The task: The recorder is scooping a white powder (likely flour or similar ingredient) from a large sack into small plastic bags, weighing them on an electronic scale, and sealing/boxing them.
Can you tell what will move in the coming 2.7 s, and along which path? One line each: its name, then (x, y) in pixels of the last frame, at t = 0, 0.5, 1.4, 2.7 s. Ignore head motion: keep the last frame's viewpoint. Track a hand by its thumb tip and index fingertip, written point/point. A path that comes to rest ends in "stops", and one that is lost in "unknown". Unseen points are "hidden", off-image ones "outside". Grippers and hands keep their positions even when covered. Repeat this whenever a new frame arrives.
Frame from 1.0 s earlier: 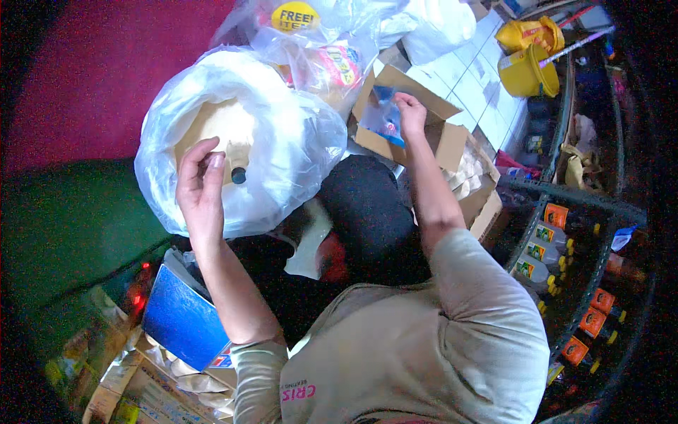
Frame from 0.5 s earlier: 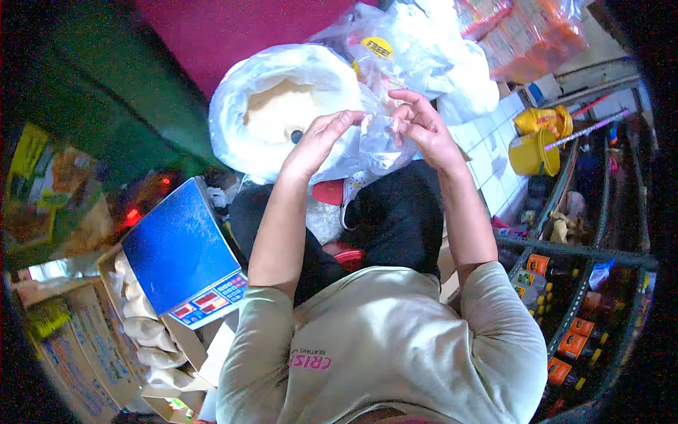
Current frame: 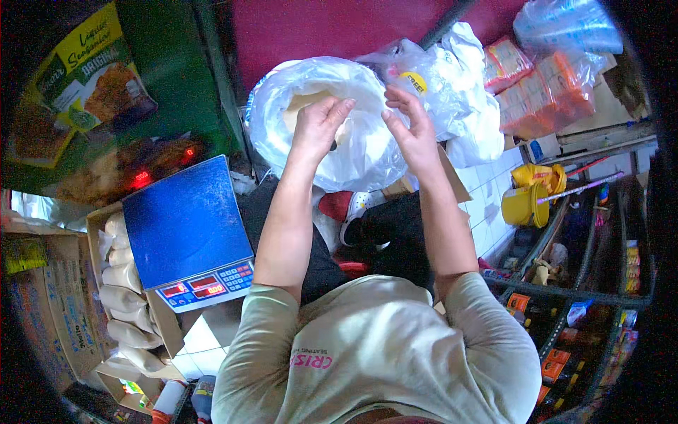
small clear plastic bag: (367, 134) (356, 125) (278, 74) (261, 88)
metal scoop with dark handle: (335, 142) (335, 142) (321, 144) (321, 130)
left hand: (353, 106)/(346, 115) (343, 115)/(335, 112) (267, 77)/(273, 64) (286, 85)/(290, 73)
right hand: (385, 114)/(389, 92) (358, 111)/(361, 110) (315, 144)/(329, 134) (304, 151)/(296, 142)

